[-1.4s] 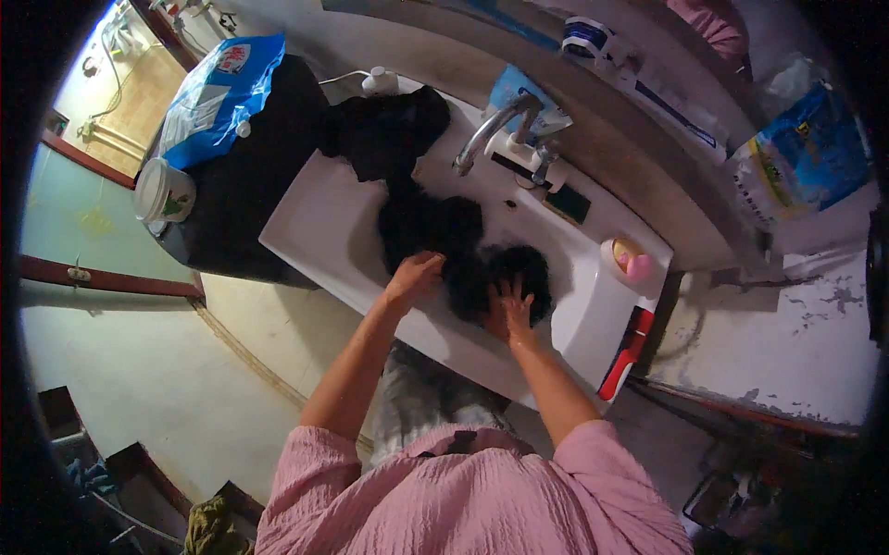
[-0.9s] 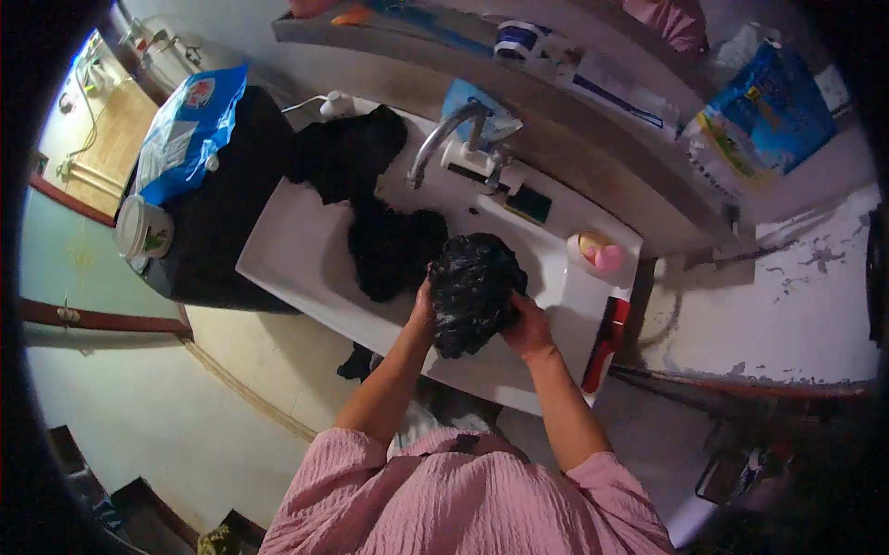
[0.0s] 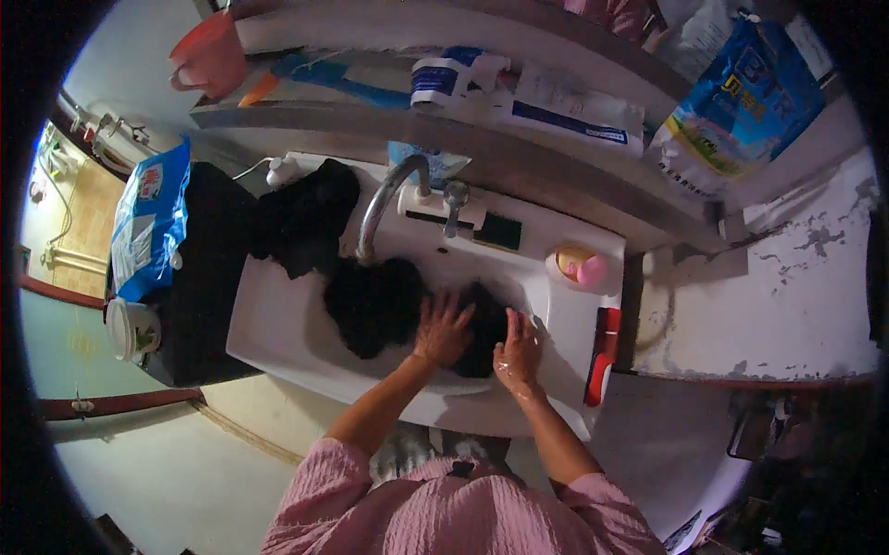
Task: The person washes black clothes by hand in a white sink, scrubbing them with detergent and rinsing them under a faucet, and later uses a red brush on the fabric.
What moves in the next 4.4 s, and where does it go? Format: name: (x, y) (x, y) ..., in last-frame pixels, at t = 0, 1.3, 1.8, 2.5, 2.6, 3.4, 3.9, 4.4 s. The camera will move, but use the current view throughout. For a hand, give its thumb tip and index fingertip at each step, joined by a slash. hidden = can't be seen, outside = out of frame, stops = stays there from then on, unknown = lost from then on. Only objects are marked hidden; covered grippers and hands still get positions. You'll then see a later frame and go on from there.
wet black garment: (478, 327) (478, 324) (470, 331) (474, 342) (462, 337) (477, 324) (466, 330) (491, 341)
left hand: (462, 331)/(461, 306) (401, 323)/(395, 296) (402, 316)/(407, 300) (448, 314)/(460, 309) (444, 312)/(458, 307) (463, 332)/(461, 303) (458, 330)/(453, 312) (512, 352)/(506, 348)
right hand: (501, 346)/(509, 311) (450, 331)/(460, 295) (441, 331)/(447, 305) (521, 320)/(505, 319) (528, 318)/(510, 314) (483, 340)/(495, 309) (470, 339)/(482, 314) (519, 322)/(505, 315)

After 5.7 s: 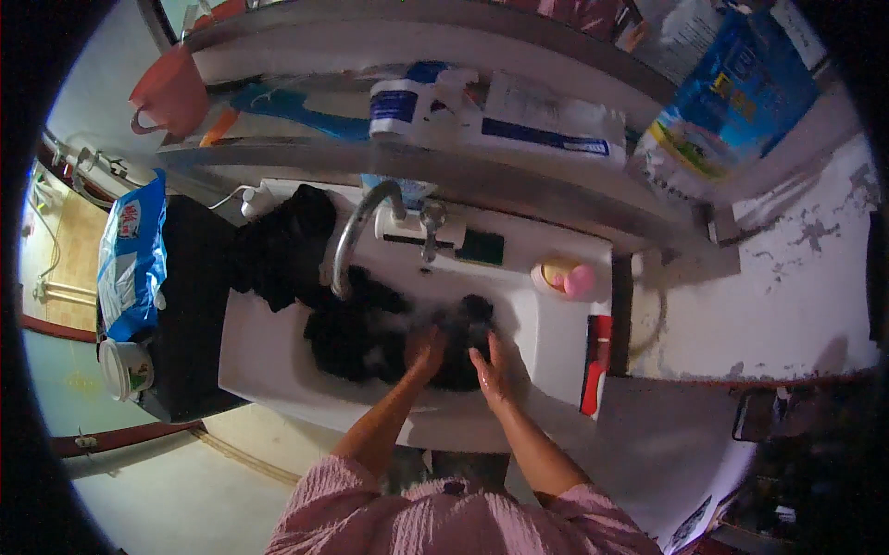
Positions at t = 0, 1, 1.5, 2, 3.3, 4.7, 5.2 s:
wet black garment: (460, 347) (452, 340) (454, 345) (464, 339) (491, 378) (490, 383) (473, 365)
left hand: (446, 336)/(437, 329) (439, 335)/(419, 323) (424, 356)/(432, 343) (443, 358)/(440, 329) (492, 369)/(489, 348) (498, 380)/(488, 368) (466, 335)/(459, 325)
right hand: (467, 348)/(477, 335) (489, 363)/(501, 332) (498, 349)/(498, 332) (453, 351)/(455, 330) (497, 406)/(508, 391) (498, 410)/(491, 401) (492, 410)/(485, 403)

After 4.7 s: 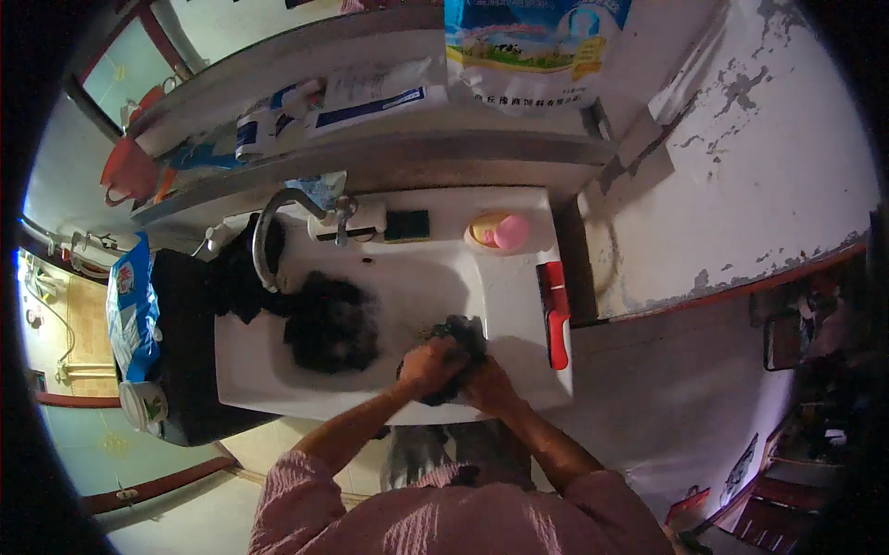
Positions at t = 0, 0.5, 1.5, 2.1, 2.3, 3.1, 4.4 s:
wet black garment: (451, 357) (435, 343) (420, 350) (412, 321) (430, 317) (434, 330) (427, 327)
wet black garment: (331, 325) (331, 325) (331, 325) (331, 325) (331, 325) (331, 325) (336, 353)
left hand: (458, 352)/(449, 343) (425, 316)/(417, 309) (445, 336)/(434, 323) (435, 333)/(431, 328) (427, 338)/(418, 335) (450, 325)/(436, 319) (366, 332)/(360, 336)
right hand: (464, 382)/(456, 375) (460, 383)/(451, 378) (462, 380)/(451, 374) (451, 344)/(447, 321) (450, 372)/(444, 353) (449, 394)/(448, 373) (432, 371)/(427, 343)

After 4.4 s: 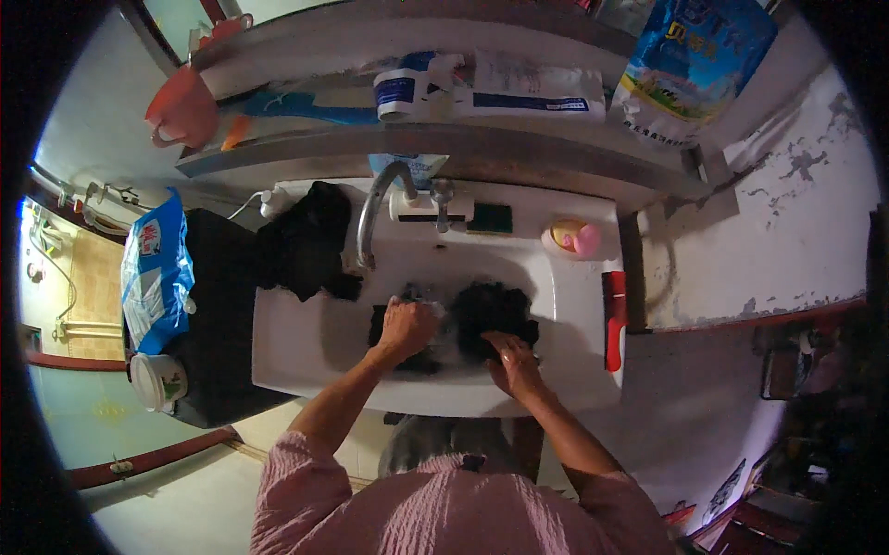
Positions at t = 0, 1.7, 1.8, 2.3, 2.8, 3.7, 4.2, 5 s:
wet black garment: (493, 319) (485, 320) (482, 318) (482, 317) (477, 317) (476, 316) (475, 314) (492, 336)
left hand: (433, 318)/(425, 321) (473, 310)/(469, 303) (509, 342)/(501, 337) (451, 303)/(445, 295) (469, 315)/(463, 318) (523, 352)/(507, 346) (431, 312)/(424, 311) (517, 361)/(508, 345)
right hand: (492, 362)/(491, 335) (524, 364)/(524, 348) (524, 368)/(527, 346) (529, 365)/(522, 351) (524, 366)/(516, 356) (520, 373)/(516, 364) (525, 367)/(518, 360) (519, 360)/(524, 335)

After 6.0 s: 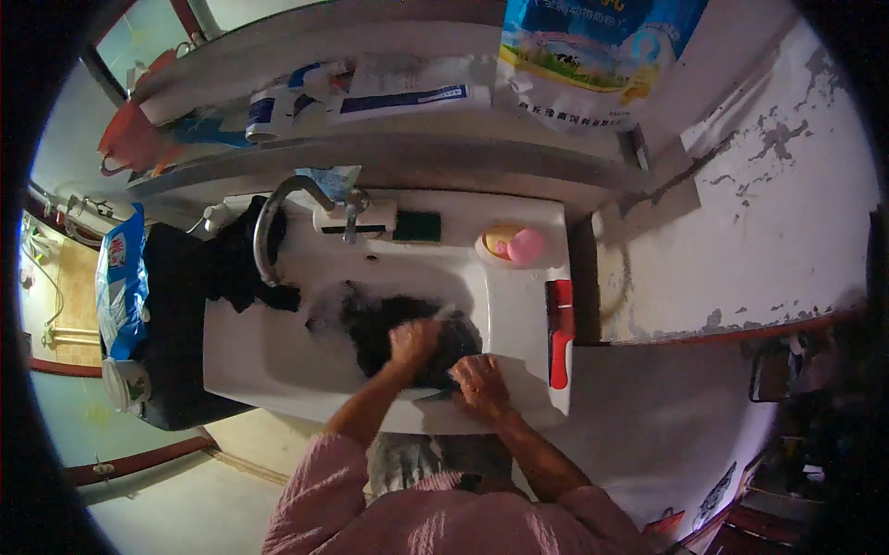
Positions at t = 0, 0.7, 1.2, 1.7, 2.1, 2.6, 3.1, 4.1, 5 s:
wet black garment: (424, 341) (423, 340) (413, 341) (430, 343) (435, 346) (425, 339) (431, 347) (392, 335) (398, 333)
left hand: (437, 333)/(430, 335) (451, 299)/(447, 282) (504, 253)/(497, 246) (418, 283)/(409, 279) (424, 340)/(416, 340) (410, 315)/(401, 314) (458, 348)/(443, 333) (323, 313)/(314, 301) (278, 328)/(270, 310)
right hand: (457, 387)/(458, 372) (458, 390)/(464, 374) (457, 393)/(460, 374) (458, 390)/(464, 374) (459, 388)/(462, 369) (463, 387)/(460, 370) (460, 386)/(460, 365) (447, 369)/(466, 347) (442, 320)/(456, 297)

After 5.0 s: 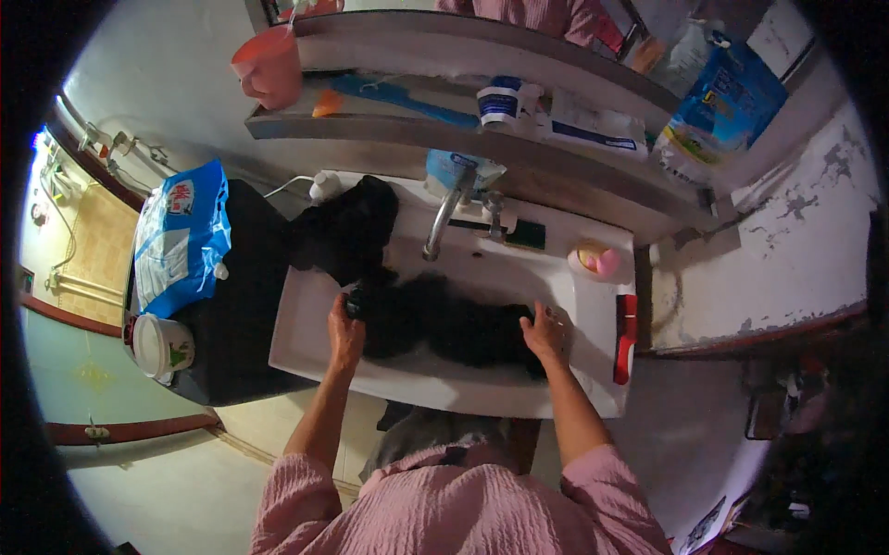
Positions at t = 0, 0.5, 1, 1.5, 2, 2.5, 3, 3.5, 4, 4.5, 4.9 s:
wet black garment: (475, 330) (480, 334) (500, 321) (499, 334) (512, 321) (503, 326) (521, 326) (513, 328) (500, 332) (516, 326) (493, 329)
left hand: (367, 310)/(359, 291) (451, 329)/(456, 297) (485, 298)/(498, 294) (479, 323)/(478, 315) (493, 339)/(494, 308) (487, 335)/(478, 313) (555, 356)/(537, 354) (483, 329)/(481, 307) (442, 305)/(434, 288) (559, 342)/(543, 321) (467, 298)/(458, 299)
right hand: (519, 322)/(533, 303) (503, 314)/(504, 304) (551, 321)/(537, 319) (531, 330)/(529, 325) (518, 344)/(520, 314) (510, 340)/(512, 319) (562, 315)/(552, 312) (530, 335)/(528, 311) (504, 347)/(500, 330) (528, 320)/(516, 316) (522, 312)/(523, 305)

